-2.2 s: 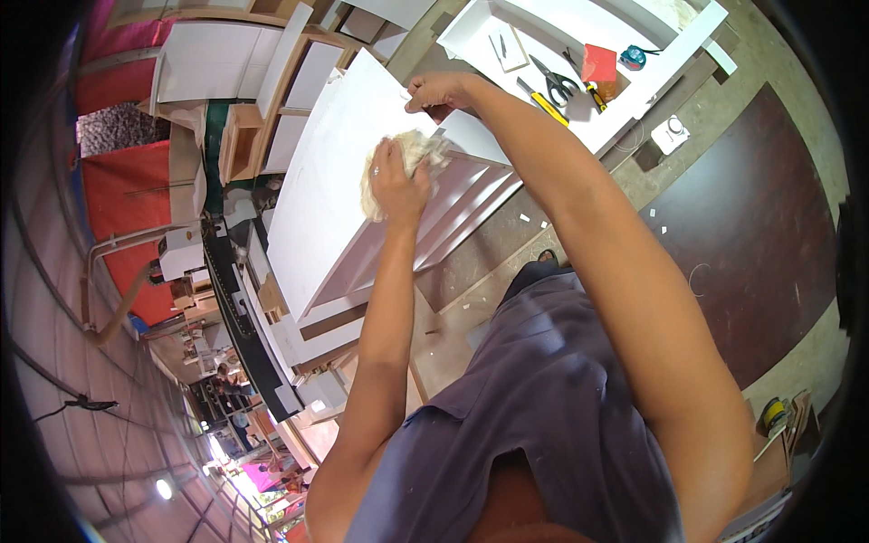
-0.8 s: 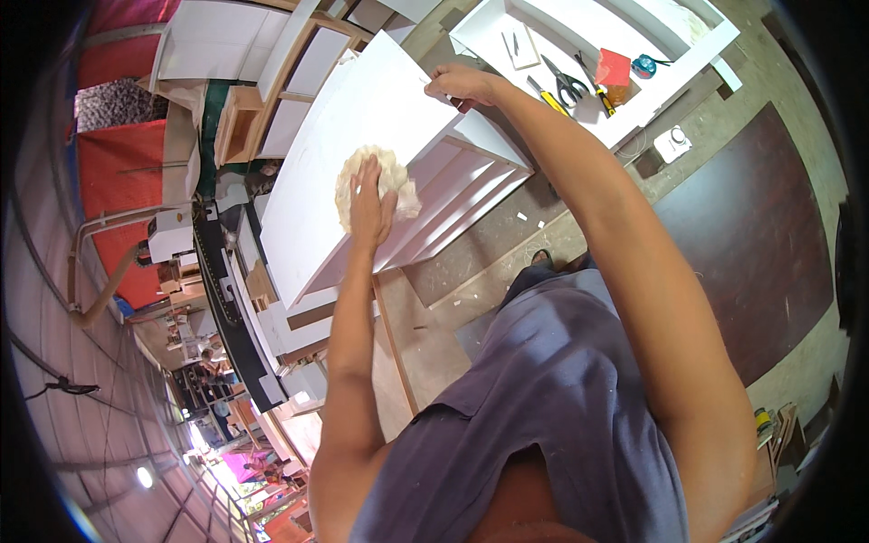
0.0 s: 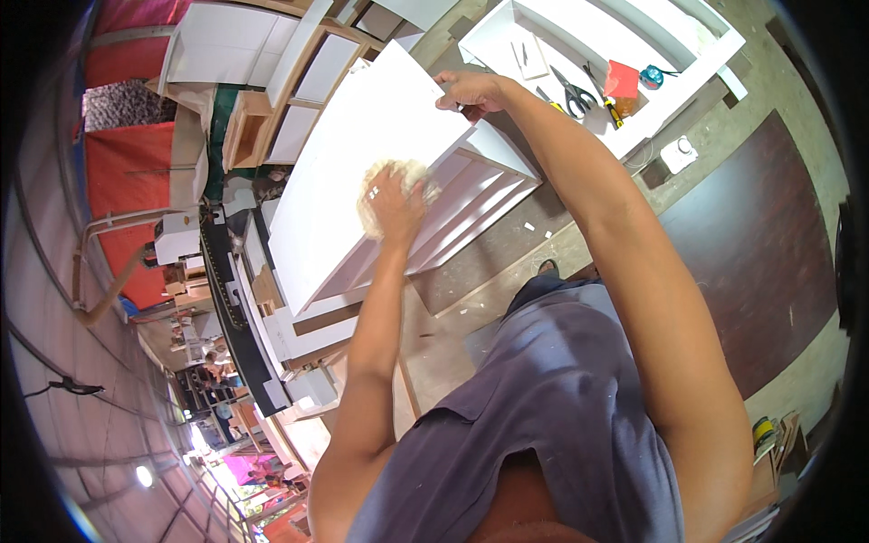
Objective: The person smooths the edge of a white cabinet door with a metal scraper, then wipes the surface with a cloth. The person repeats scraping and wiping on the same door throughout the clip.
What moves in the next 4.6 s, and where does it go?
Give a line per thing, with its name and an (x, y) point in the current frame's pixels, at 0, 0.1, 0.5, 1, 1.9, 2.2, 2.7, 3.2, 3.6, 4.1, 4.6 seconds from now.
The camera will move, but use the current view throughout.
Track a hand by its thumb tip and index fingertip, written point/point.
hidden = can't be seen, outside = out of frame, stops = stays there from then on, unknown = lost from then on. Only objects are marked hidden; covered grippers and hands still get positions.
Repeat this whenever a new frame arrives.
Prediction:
cream wiping cloth: (396, 195) (440, 147) (445, 142) (419, 170) (441, 139) (422, 167) (443, 146) (419, 170) (436, 154) (435, 157) (435, 150)
white cabinet door panel: (360, 163) (359, 164) (359, 163) (358, 169) (355, 171) (354, 167) (353, 169) (353, 171) (354, 171) (358, 167) (353, 184)
left hand: (421, 184)/(398, 171) (475, 137)/(451, 121) (470, 134)/(453, 121) (453, 159)/(439, 146) (479, 121)/(474, 109) (442, 163)/(437, 145) (468, 141)/(461, 128) (441, 163)/(437, 148) (459, 150)/(454, 135) (456, 153)/(451, 135) (476, 138)/(442, 121)

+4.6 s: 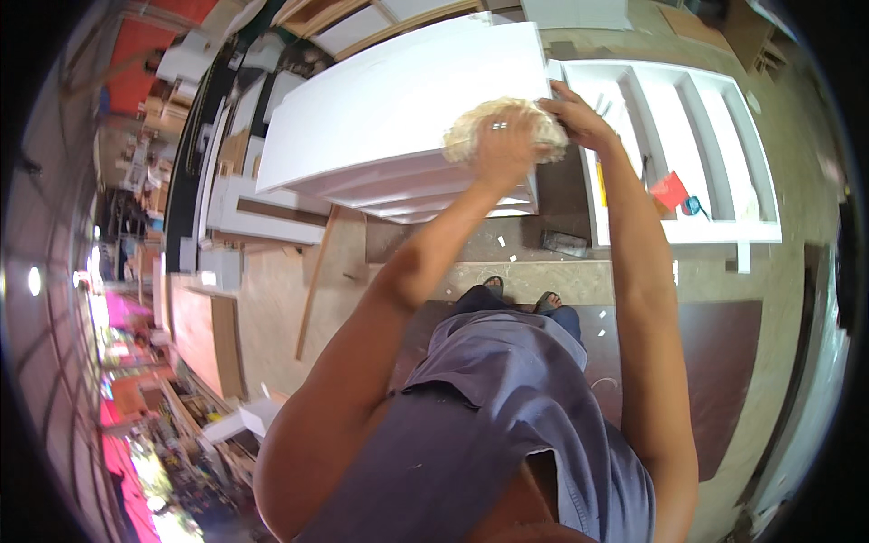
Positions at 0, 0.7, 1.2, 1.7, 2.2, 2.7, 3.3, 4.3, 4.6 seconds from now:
cream wiping cloth: (505, 132) (286, 170) (347, 154) (282, 182) (370, 163) (305, 175) (296, 183) (406, 154) (275, 204)
white cabinet door panel: (407, 106) (397, 110) (342, 124) stops
left hand: (546, 148)/(530, 115) (284, 150)/(273, 138) (355, 140)/(341, 129) (270, 168)/(272, 174) (360, 158)/(326, 160) (305, 174)/(281, 184) (292, 181)/(274, 185) (402, 148)/(369, 153) (261, 204)/(248, 212)
right hand: (540, 100)/(538, 84) (565, 101)/(572, 87) (389, 86)/(405, 63) (388, 115)/(400, 85) (324, 137)/(331, 113) (324, 139)/(329, 112) (327, 139)/(331, 109) (318, 136)/(326, 110) (305, 146)/(312, 121)

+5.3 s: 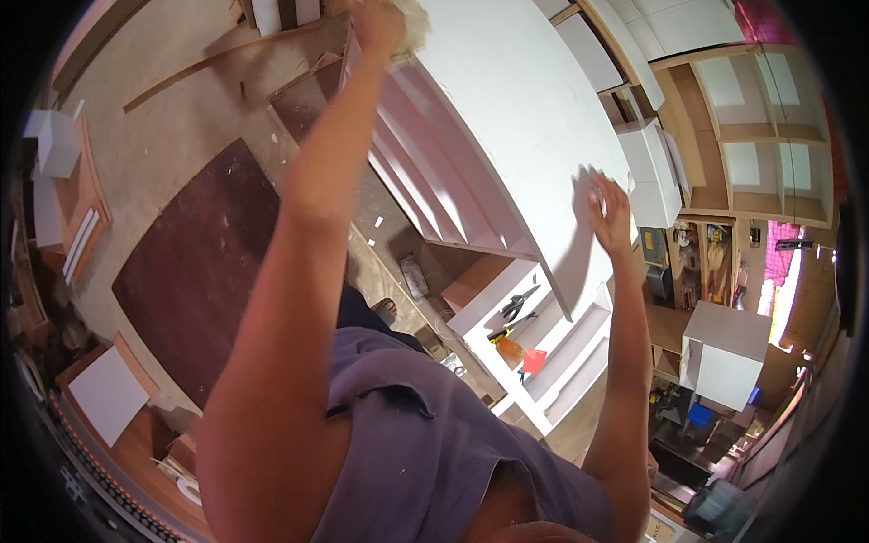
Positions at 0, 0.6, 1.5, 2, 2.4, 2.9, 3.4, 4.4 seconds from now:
cream wiping cloth: (401, 27) (491, 349) (575, 317) (560, 317) stops
white cabinet door panel: (523, 122) (523, 122) (523, 122) (523, 122) (523, 122) (519, 99) (515, 100) outside
left hand: (390, 4)/outside (508, 344)/(518, 336) (569, 310)/(557, 316) (289, 265)/(279, 262) (327, 331)/(319, 329) (375, 70)/(379, 82) (423, 46)/(408, 55) (440, 0)/outside
right hand: (590, 195)/(593, 175) (573, 316)/(588, 303) (415, 424)/(410, 423) (429, 376)/(425, 375) (478, 332)/(473, 318) (583, 306)/(577, 295) (564, 314)/(562, 306) (547, 299)/(534, 289)

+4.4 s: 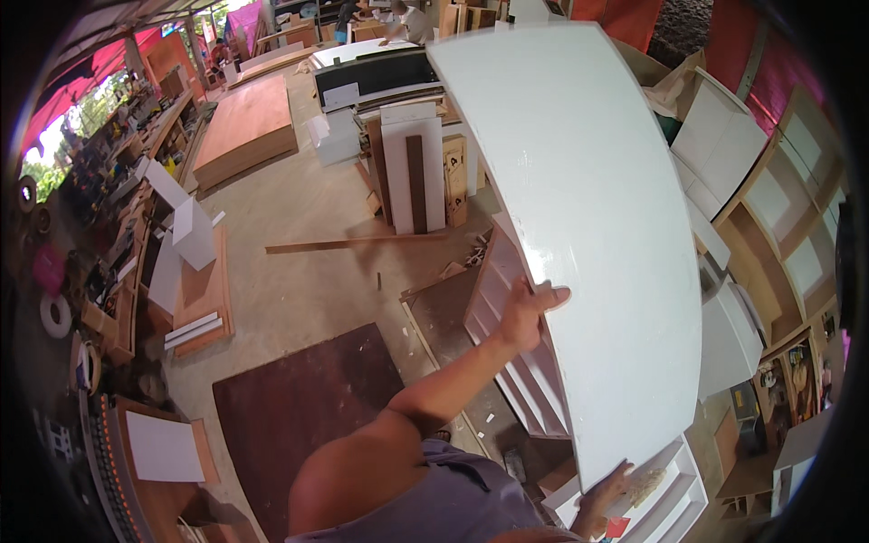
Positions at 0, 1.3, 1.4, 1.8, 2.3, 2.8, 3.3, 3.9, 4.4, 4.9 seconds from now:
white cabinet door panel: (597, 231) (632, 300) (629, 290) (614, 307) (605, 316) (605, 316) (601, 310) (596, 323) (596, 323) (591, 336)
left hand: (563, 290)/(566, 270) (651, 413)/(682, 409) (646, 403)/(674, 400) (609, 385)/(631, 389) (586, 372)/(606, 379) (556, 392)/(590, 375) (515, 212)/(505, 208) (549, 190)/(551, 191) (466, 169)/(462, 160) (474, 214)/(470, 217)

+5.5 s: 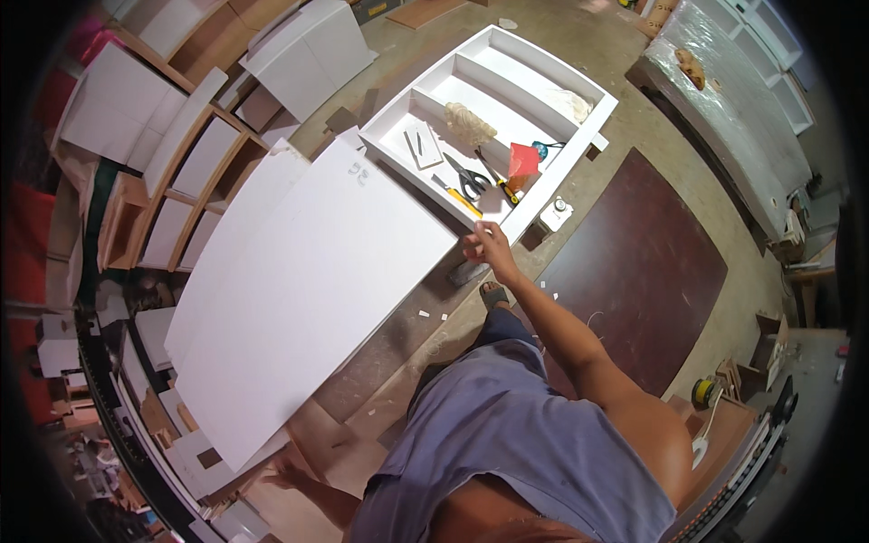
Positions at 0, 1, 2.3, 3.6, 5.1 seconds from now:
black-handled scissors: (468, 178) (473, 171) (307, 518) (255, 444) (247, 472)
left hand: (260, 477)/(267, 466) (470, 431)/(468, 431) (310, 519)/(308, 508) (265, 446)/(237, 441) (259, 466)/(233, 461)
right hand: (478, 223)/(472, 226) (466, 170)/(477, 158) (308, 529)/(304, 510) (245, 455)/(231, 450) (257, 452)/(233, 444)

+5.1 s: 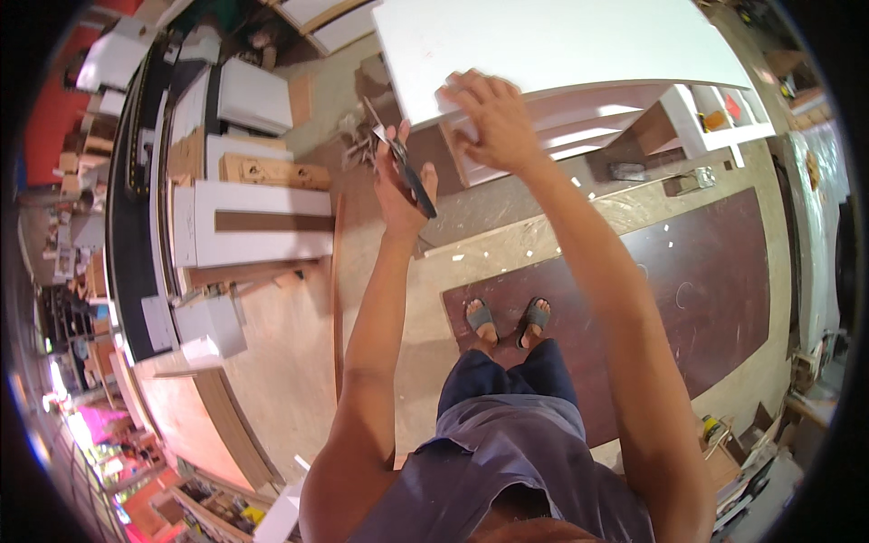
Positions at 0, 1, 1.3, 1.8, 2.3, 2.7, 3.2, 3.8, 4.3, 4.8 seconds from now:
black-handled scissors: (403, 163) (618, 203) (692, 112) (691, 114) (691, 114) (691, 114) (691, 114) (691, 114) (691, 114) hidden
wooden trimming block with blade: hidden (667, 52) (667, 52) (670, 45) (706, 64) (765, 139) (701, 239) (465, 198) (571, 199) (756, 243)
thin metal scraper blade: hidden (642, 45) (642, 45) (642, 45) (693, 91) (744, 157) (764, 134) hidden hidden hidden
left hand: (427, 168)/(392, 133) (624, 210)/(614, 204) (701, 122)/(687, 116) (658, 64)/(650, 55) (690, 81)/(686, 82) (744, 159)/(736, 160) (672, 256)/(662, 243) (403, 221)/(400, 203) (523, 257)/(472, 192) (701, 308)/(681, 226)
right hand: (463, 133)/(447, 90) (709, 361)/(704, 363) (714, 322)/(706, 325) (753, 300)/(747, 306) (766, 187)/(763, 193) (750, 155)/(746, 158) (768, 144)/(753, 142) (672, 32)/(656, 14) (674, 28)/(660, 16) (681, 200)/(671, 208)

